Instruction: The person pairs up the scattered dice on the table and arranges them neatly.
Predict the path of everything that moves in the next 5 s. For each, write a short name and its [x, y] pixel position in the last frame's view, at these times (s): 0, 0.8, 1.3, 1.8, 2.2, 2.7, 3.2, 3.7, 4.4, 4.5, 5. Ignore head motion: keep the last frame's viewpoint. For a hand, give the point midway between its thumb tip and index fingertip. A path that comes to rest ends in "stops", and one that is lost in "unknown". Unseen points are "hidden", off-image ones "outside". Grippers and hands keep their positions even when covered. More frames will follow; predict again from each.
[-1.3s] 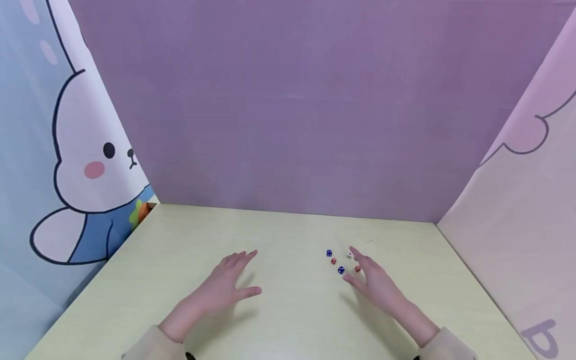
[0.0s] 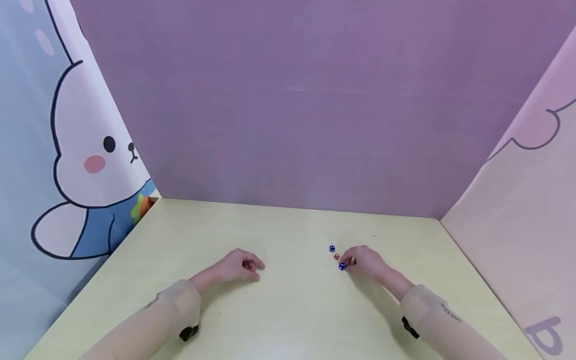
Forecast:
blue die: [343, 266] [329, 278] [314, 282] [298, 282] [284, 281] [272, 276] [267, 273] stops
right hand: [342, 267] [329, 281] [314, 286] [297, 287] [284, 285] [271, 281] [266, 279] [276, 279] [335, 254] [338, 251] [331, 249]

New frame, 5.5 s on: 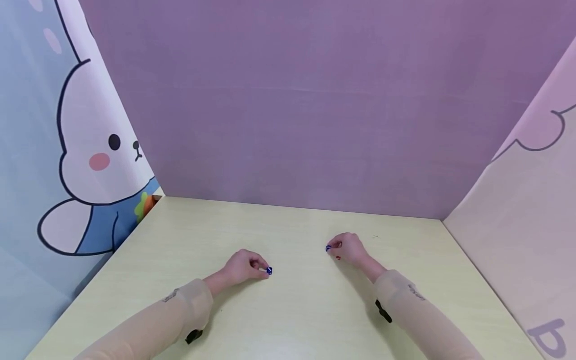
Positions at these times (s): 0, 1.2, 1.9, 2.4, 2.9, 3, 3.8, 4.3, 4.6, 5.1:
blue die: [328, 248] [308, 271] [294, 275] [284, 273] [276, 271] stops
right hand: [327, 250] [306, 274] [293, 278] [281, 278] [275, 275] [274, 275] [294, 273] [339, 257] [354, 252] [358, 252]

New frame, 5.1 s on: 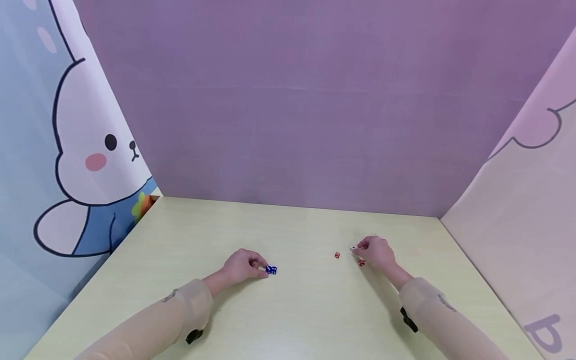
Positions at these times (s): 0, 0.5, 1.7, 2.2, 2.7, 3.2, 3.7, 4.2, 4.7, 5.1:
white die: [354, 249] [350, 248] [342, 267] [328, 279] [305, 286] [280, 287] [269, 283] stops
left hand: [265, 272] [265, 272] [266, 273] [262, 271] [256, 276] [261, 288] stops
right hand: [355, 252] [349, 251] [341, 271] [328, 284] [304, 290] [280, 292] [267, 288] [265, 286] [275, 287] [303, 278]

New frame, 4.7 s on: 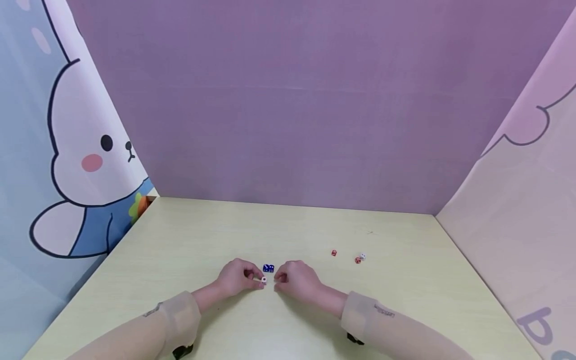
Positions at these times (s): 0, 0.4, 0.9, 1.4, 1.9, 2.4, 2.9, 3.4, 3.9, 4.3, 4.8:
white die: [362, 257] [362, 257] [362, 257] [362, 257] [363, 257] [366, 263] [362, 271] [348, 281] [332, 283] [316, 285] [295, 284]
right hand: [273, 285] [300, 276] [333, 257] [364, 253] [362, 257] [365, 264] [361, 274] [346, 283] [331, 287] [315, 288] [293, 289]

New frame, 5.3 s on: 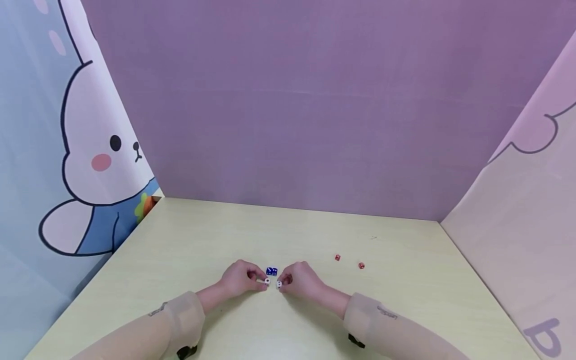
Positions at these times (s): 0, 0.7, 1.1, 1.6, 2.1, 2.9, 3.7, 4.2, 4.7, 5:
red die: [337, 257] [337, 257] [337, 257] [337, 257] [337, 257] [335, 257] [324, 269] [322, 279] [316, 291] [311, 296]
right hand: [277, 289] [272, 286] [276, 285] [316, 272] [341, 258] [335, 259] [324, 272] [322, 283] [316, 295] [311, 301]

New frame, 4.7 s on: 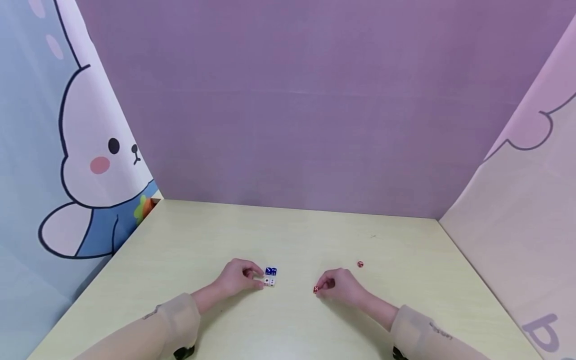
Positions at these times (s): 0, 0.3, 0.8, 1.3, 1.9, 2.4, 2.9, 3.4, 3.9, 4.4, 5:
red die: [315, 289] [311, 294] [298, 300] [278, 301] [267, 295] stops
left hand: [262, 282] [258, 283] [258, 293] [260, 298] stops
right hand: [315, 294] [310, 299] [298, 305] [278, 306] [267, 300] [266, 299] [292, 299] [325, 289] [356, 268] [360, 266] [357, 270]

